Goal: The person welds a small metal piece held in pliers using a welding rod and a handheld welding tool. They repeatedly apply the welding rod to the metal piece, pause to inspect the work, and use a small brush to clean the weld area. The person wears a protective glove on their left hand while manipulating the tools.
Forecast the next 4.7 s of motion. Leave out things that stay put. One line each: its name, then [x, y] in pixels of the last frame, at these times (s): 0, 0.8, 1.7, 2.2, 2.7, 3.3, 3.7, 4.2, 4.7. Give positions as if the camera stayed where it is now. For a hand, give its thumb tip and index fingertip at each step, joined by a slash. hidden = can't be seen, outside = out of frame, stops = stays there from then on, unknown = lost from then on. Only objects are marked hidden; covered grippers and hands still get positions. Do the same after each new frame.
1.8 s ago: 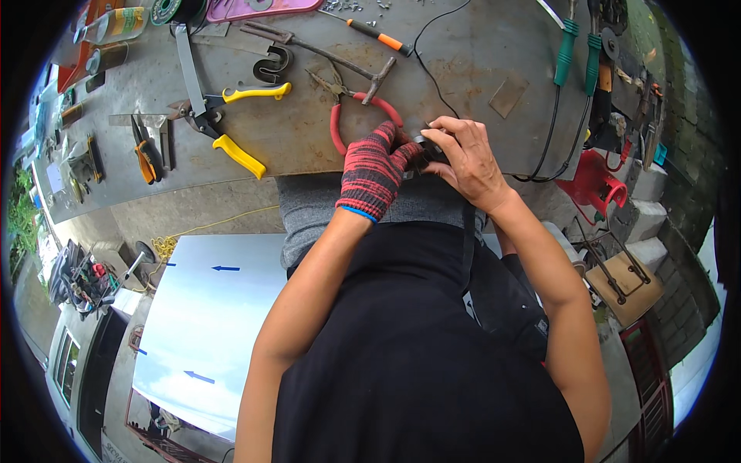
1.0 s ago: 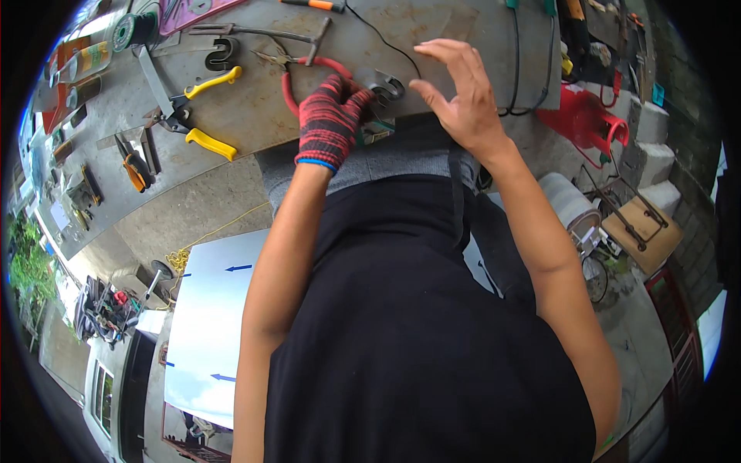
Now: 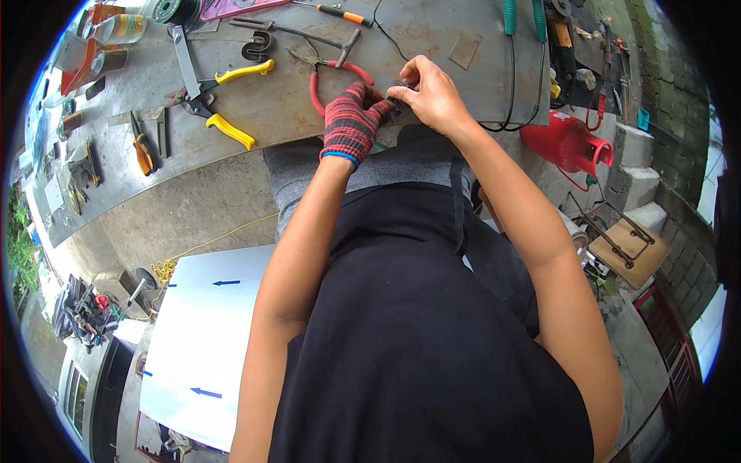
right hand: [390, 91]/[407, 76] [413, 120]/[396, 92] [411, 116]/[397, 93] [413, 117]/[403, 80] [431, 49]/[431, 32] outside outside outside [412, 84]/[413, 75]

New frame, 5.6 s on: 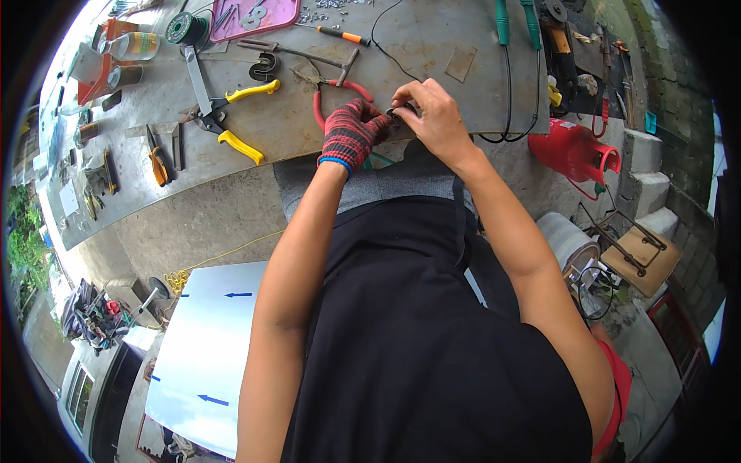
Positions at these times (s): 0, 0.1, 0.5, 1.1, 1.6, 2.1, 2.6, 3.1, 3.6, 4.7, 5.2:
thin flat metal applicator strip: hidden hidden hidden outside [451, 26] [445, 121] [430, 125] [420, 128] [419, 129] [415, 126] [413, 124]
right hand: [400, 106]/[402, 97] [413, 93]/[416, 83] [478, 20]/[500, 5] outside outside [471, 133]/[471, 122] [456, 142]/[456, 134] [444, 144]/[443, 136] [443, 153]/[439, 142] [440, 146]/[435, 135] [440, 147]/[432, 135]

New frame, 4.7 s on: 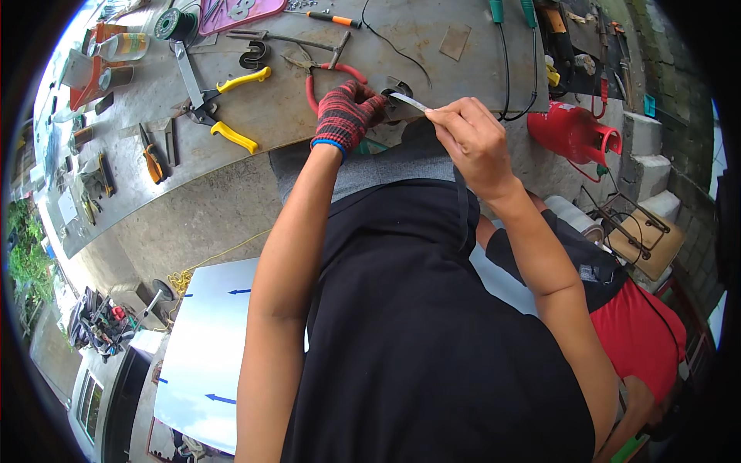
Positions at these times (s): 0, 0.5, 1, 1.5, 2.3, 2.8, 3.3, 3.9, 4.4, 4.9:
S-shaped metal piece: [396, 93] [396, 92] [397, 92] [392, 99] [374, 108] [360, 122] [357, 128] [374, 118] [392, 95] [398, 89]
thin flat metal applicator strip: [411, 103] [409, 102] [412, 104] outside outside stops
wooden-handled soldering iron: hidden hidden hidden hidden [628, 29] [601, 31] [600, 33] [623, 17] [472, 103] [442, 123]
left hand: [385, 98]/[375, 99] [385, 100]/[375, 100] [385, 99]/[377, 100] [379, 102]/[371, 102] [362, 114]/[354, 113] [348, 131]/[339, 126] [350, 134]/[337, 129] [363, 124]/[351, 127] [379, 100]/[372, 101] [385, 96]/[378, 97]
right hand: [438, 124]/[433, 112] [439, 125]/[429, 112] [441, 126]/[434, 114] outside outside [600, 50]/[609, 50] [598, 51]/[606, 51] [618, 37]/[625, 38] [505, 148]/[501, 109] [478, 161]/[469, 125]

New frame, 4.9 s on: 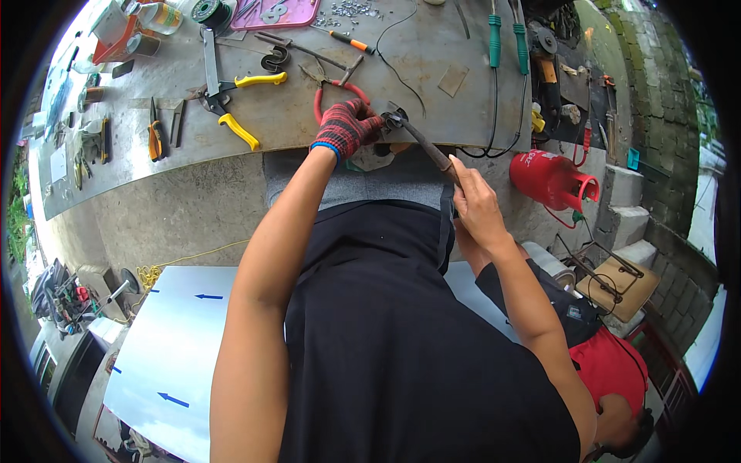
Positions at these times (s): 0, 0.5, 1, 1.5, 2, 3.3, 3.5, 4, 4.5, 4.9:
right hand: [460, 190]/[455, 154] [464, 182]/[455, 148] [465, 179]/[454, 146] [473, 175]/[457, 141] [479, 170]/[458, 136] stops

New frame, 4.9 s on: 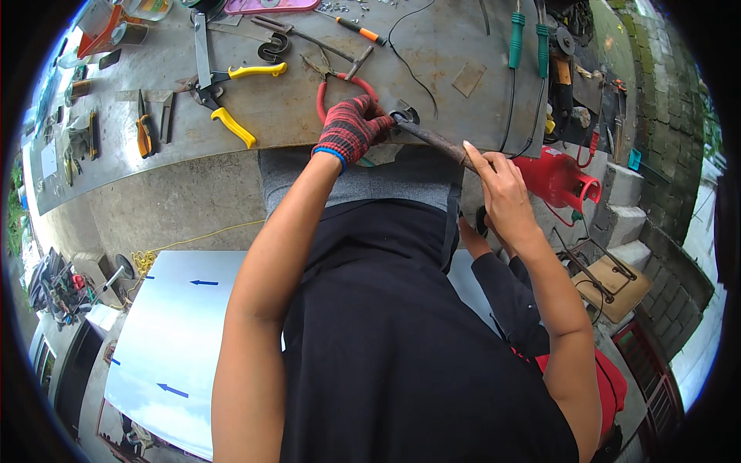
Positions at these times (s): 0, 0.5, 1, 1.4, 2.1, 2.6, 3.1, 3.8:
S-shaped metal piece: [406, 115] [403, 115] [404, 114] [404, 114] [390, 121] [373, 133] [354, 144] [353, 147]
wooden-handled soldering iron: [442, 144] [442, 141] [443, 142] [442, 142] [581, 112] [613, 100] [607, 92] [602, 94]
left hand: [390, 122]/[384, 121] [392, 122]/[383, 121] [390, 122]/[382, 121] [391, 121]/[384, 120] [375, 123]/[366, 122] [359, 135]/[349, 131] [343, 150]/[332, 144] [345, 150]/[331, 146]
right hand: [488, 176]/[469, 143] [490, 173]/[469, 141] [493, 174]/[473, 144] [489, 173]/[470, 142] [572, 148]/[583, 130] [605, 115]/[616, 115] [602, 104]/[610, 103] [598, 105]/[606, 103]

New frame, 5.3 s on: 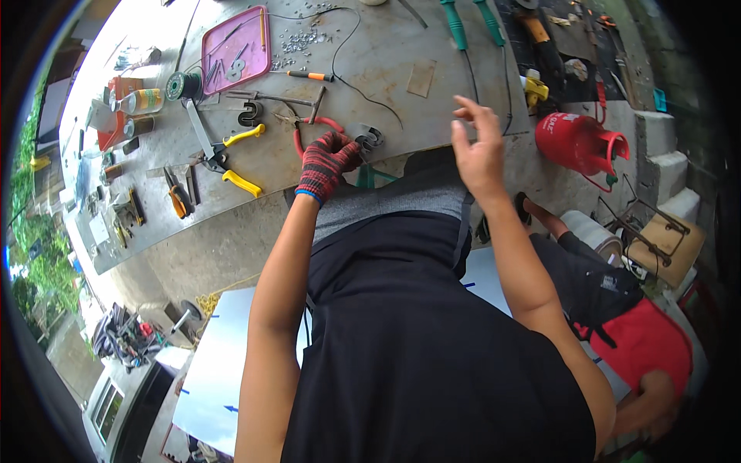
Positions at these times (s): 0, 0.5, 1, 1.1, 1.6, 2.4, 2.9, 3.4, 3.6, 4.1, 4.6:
S-shaped metal piece: [368, 139] [338, 152] [334, 117] [336, 116] [345, 96] [337, 111] [332, 115] [331, 121] [350, 128] [363, 164] [362, 169]
left hand: [358, 144]/[353, 145] [339, 132]/[336, 132] [314, 106]/[313, 102] [319, 106]/[318, 102] [315, 84]/[319, 87] [333, 105]/[330, 101] [330, 110]/[325, 104] [331, 119]/[327, 110] [339, 133]/[338, 124] [349, 190]/[334, 157] [351, 210]/[327, 171]
right hand: [459, 125]/[459, 98] [371, 143]/[360, 118] [360, 121]/[359, 109] [362, 122]/[362, 109] [382, 122]/[386, 112] [355, 111]/[359, 102] [351, 112]/[355, 106] [352, 115]/[356, 114] [368, 133]/[365, 122] [375, 178]/[376, 152] [365, 183]/[369, 145]

